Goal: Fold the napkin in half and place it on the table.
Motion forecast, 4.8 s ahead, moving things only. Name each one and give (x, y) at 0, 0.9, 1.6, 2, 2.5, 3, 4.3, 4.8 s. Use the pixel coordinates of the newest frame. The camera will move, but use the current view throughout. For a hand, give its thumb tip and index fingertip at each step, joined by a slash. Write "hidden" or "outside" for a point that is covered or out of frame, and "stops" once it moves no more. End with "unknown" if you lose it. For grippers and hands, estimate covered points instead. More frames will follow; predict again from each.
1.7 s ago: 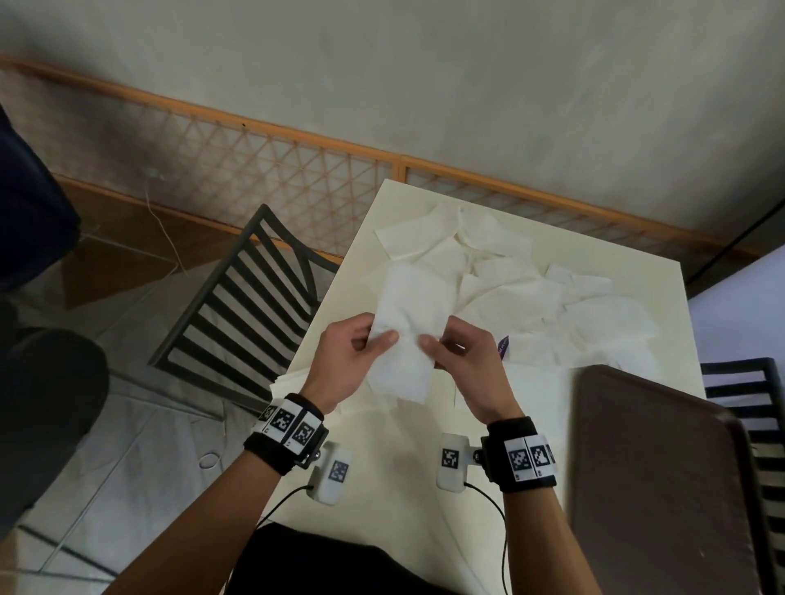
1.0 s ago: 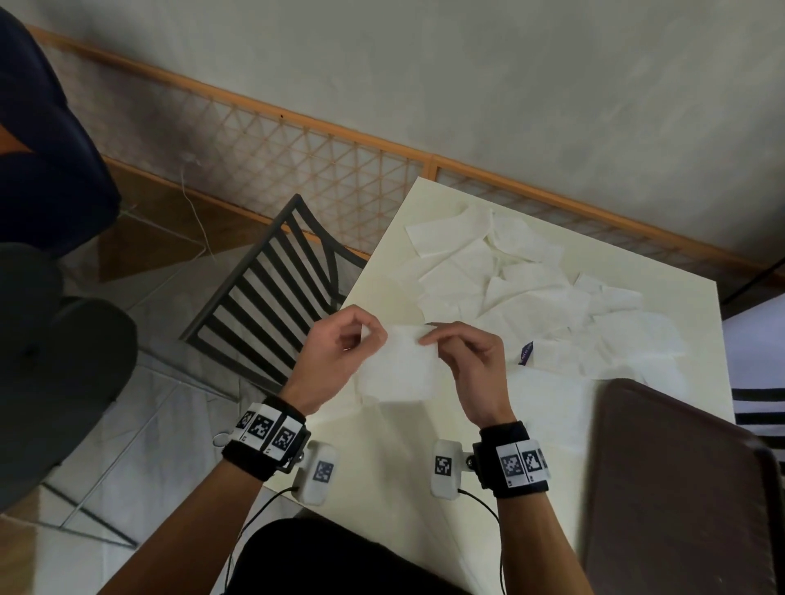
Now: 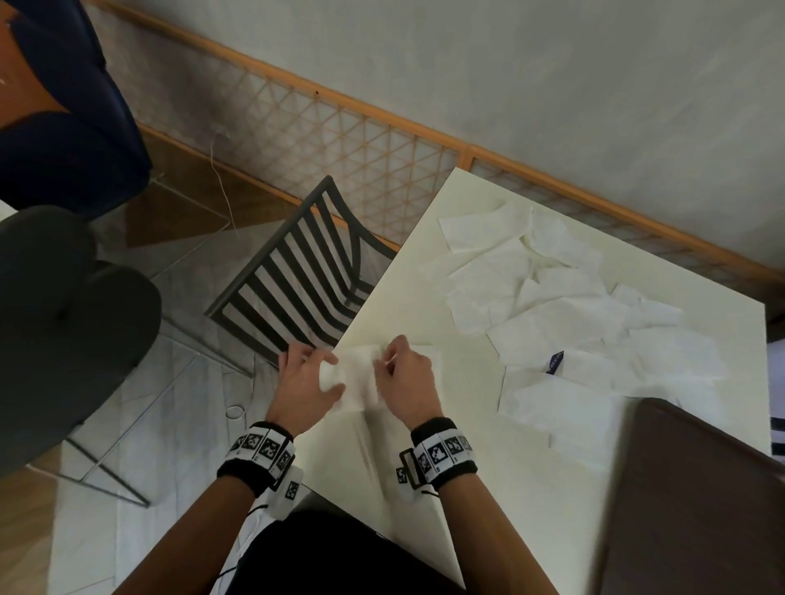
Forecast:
white paper napkin: (428, 366) (461, 378) (509, 359) (499, 372) (497, 369) (501, 375) (391, 358) (363, 375)
left hand: (342, 388)/(334, 362) (450, 373)/(458, 350) (497, 322)/(490, 314) (487, 342)/(486, 333) (483, 341)/(478, 338) (456, 330)/(468, 345) (377, 353)/(365, 340) (339, 396)/(331, 362)
right hand: (381, 363)/(388, 361) (481, 375)/(486, 378) (504, 366)/(515, 388) (503, 355)/(505, 341) (500, 354)/(500, 338) (514, 370)/(514, 364) (413, 338)/(429, 334) (418, 350)/(433, 341)

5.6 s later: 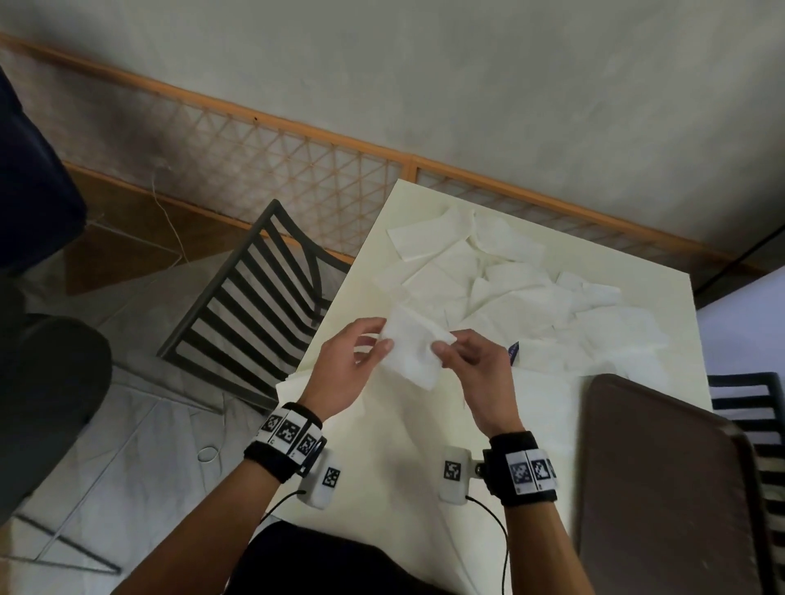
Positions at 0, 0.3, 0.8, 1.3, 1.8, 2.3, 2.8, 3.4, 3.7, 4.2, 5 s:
white paper napkin: (413, 345) (413, 356) (314, 395) (326, 395) (363, 380) (363, 380) hidden hidden hidden hidden hidden
white paper napkin: hidden hidden (489, 396) (489, 396) (489, 396) (473, 358) (442, 371) (438, 377) (396, 362) (356, 377) (433, 396)
white paper napkin: (513, 314) (513, 314) (513, 314) (513, 314) (513, 314) (513, 314) (513, 314) (513, 314) (513, 314) (513, 314) (467, 361)
left hand: (388, 339)/(385, 327) (392, 339)/(388, 338) (301, 384)/(290, 370) (305, 394)/(293, 367) (357, 384)/(352, 353) (456, 362)/(442, 350) (399, 333)/(415, 332) (403, 335)/(406, 347) (375, 339)/(366, 344) (330, 393)/(329, 369) (421, 357)/(419, 354)
right hand: (436, 346)/(439, 350) (440, 348)/(450, 363) (340, 384)/(343, 380) (359, 390)/(357, 384) (493, 387)/(499, 357) (482, 345)/(471, 342) (456, 356)/(448, 340) (447, 323)/(436, 339) (407, 322)/(419, 350) (379, 372)/(386, 368) (469, 365)/(477, 361)

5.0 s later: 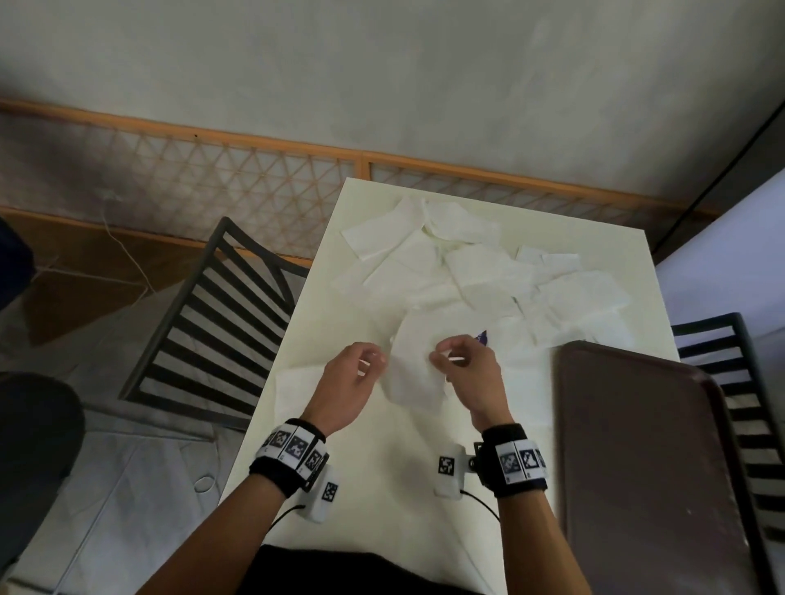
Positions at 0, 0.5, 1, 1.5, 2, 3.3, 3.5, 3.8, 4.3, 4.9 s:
white paper napkin: (423, 353) (433, 378) (411, 394) (357, 416) (305, 397) (257, 400) stops
white paper napkin: hidden hidden hidden hidden (427, 346) (408, 365) (408, 354) (380, 360) (360, 356) (355, 399)
left hand: (382, 356)/(381, 353) (414, 361)/(414, 352) (364, 354)/(385, 363) (350, 363)/(355, 376) (304, 383)/(295, 383) (406, 367)/(400, 335) (394, 348)/(376, 357) (365, 319)/(374, 347) (346, 314)/(370, 339) (362, 338)/(353, 369)
right hand: (433, 355)/(440, 351) (429, 375)/(441, 364) (437, 376)/(436, 357) (402, 348)/(399, 358) (338, 356)/(346, 374) (419, 352)/(426, 347) (432, 324)/(455, 325) (400, 358)/(384, 337) (355, 369)/(360, 343) (378, 335)/(389, 351)

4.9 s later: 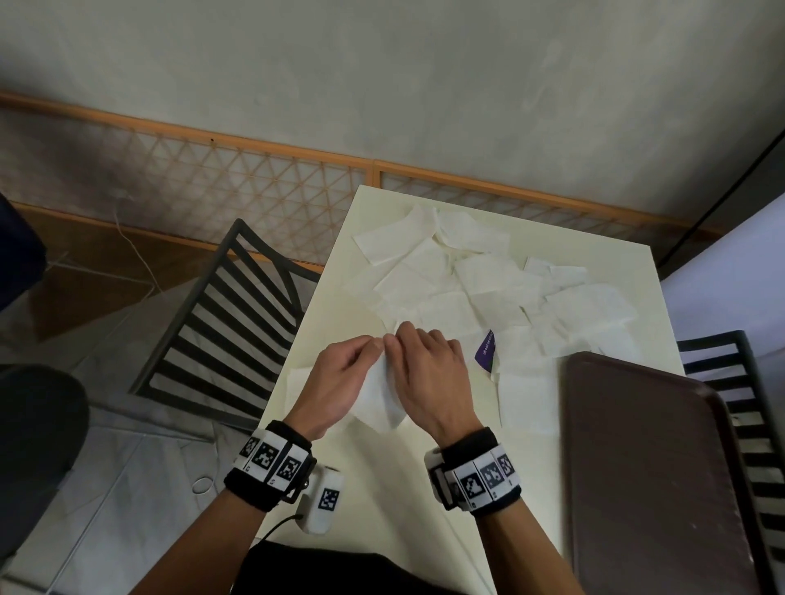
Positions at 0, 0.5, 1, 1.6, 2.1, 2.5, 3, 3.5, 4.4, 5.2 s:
white paper napkin: (379, 395) (335, 345) (336, 335) (328, 334) stops
white paper napkin: hidden (404, 373) (404, 373) (407, 370) (414, 377) (428, 362) (419, 354) (418, 346) (400, 359) (407, 365)
left hand: (380, 340)/(370, 369) (314, 322)/(318, 338) (330, 338)/(319, 298) (402, 342)/(386, 317) (421, 351)/(410, 337) (419, 331)/(399, 340) (409, 305)/(369, 332) (388, 308)/(406, 305) (382, 310)/(377, 336) (384, 319)/(364, 299)
right hand: (395, 337)/(404, 354) (411, 334)/(418, 357) (413, 367)/(435, 361) (425, 359)/(426, 359) (425, 354)/(446, 341) (449, 325)/(457, 338) (448, 311)/(459, 328) (459, 296)/(454, 331) (436, 345)/(431, 358) (421, 353)/(455, 327)

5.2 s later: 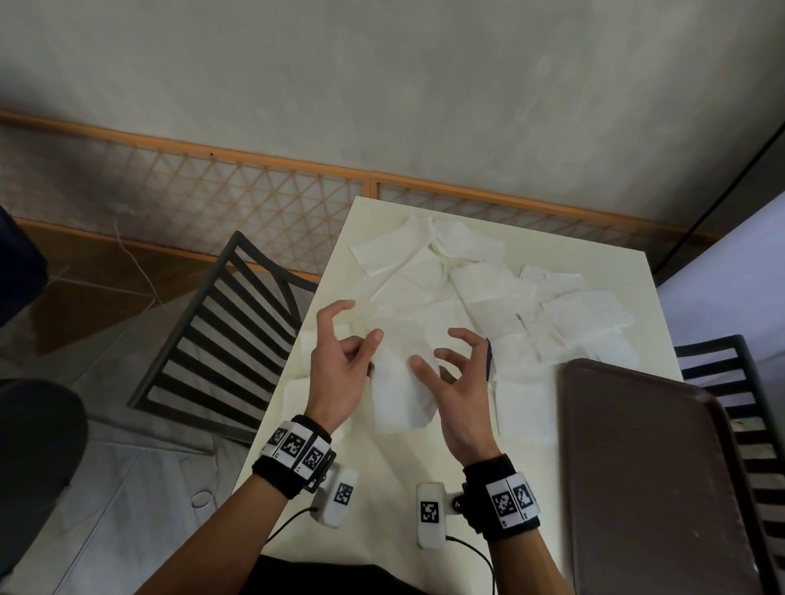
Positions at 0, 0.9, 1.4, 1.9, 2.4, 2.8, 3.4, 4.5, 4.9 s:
white paper napkin: (400, 374) (407, 367) (401, 362) (384, 383) (334, 326) (327, 339) hidden (314, 335) (314, 335)
white paper napkin: hidden (411, 279) (411, 279) (411, 279) (411, 279) (411, 279) (402, 300) (394, 367) (398, 351)
left hand: (377, 329)/(358, 309) (375, 347)/(390, 360) (377, 339)/(386, 363) (383, 354)/(372, 377) (309, 320)/(311, 330) (310, 339)/(302, 324) (353, 312)/(350, 311) (366, 344)/(384, 329) (385, 348)/(387, 321)
right hand: (415, 362)/(449, 336) (414, 360)/(420, 354) (403, 358)/(417, 356) (401, 333)/(409, 363) (363, 326)/(375, 316) (369, 311)/(374, 304) (416, 304)/(412, 298) (418, 360)/(426, 350) (411, 354)/(433, 350)

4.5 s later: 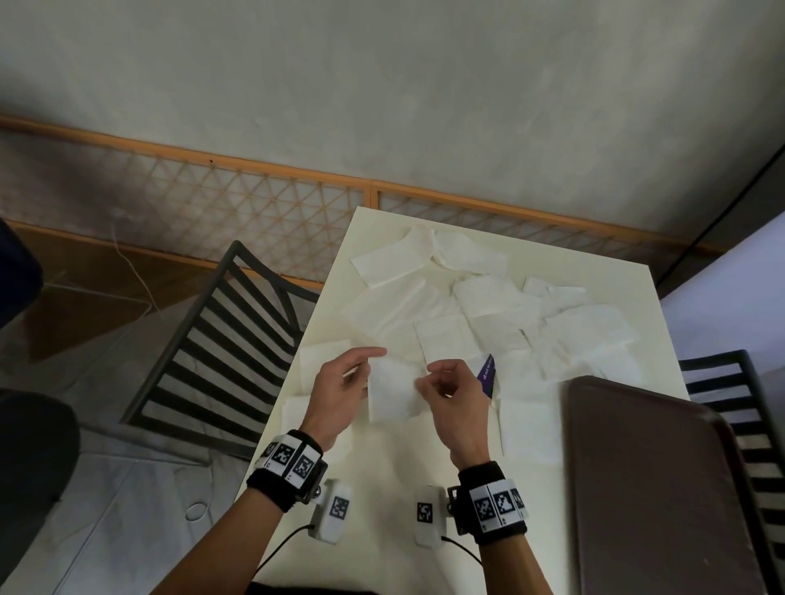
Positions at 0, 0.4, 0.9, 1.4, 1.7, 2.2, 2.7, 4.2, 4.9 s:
white paper napkin: (396, 388) (401, 373) (419, 375) (406, 362) (402, 364) (393, 364) (388, 400) (332, 361) hidden
white paper napkin: (392, 310) (392, 310) (392, 310) (392, 310) (392, 310) (392, 310) (392, 310) (398, 317) (408, 328)
left hand: (368, 364)/(386, 348) (388, 369)/(390, 342) (366, 364)/(395, 350) (373, 340)/(391, 350) (369, 344)/(393, 338) (372, 334)/(381, 355) (385, 358)/(363, 384) (332, 362)/(337, 338) (375, 299)/(374, 291)
right hand: (421, 380)/(430, 370) (415, 375)/(437, 371) (434, 356)/(464, 317) (416, 363)/(420, 355) (398, 366)/(412, 361) (391, 367)/(405, 362) (402, 338)/(409, 363) (410, 299)/(434, 292) (450, 309)/(450, 303)

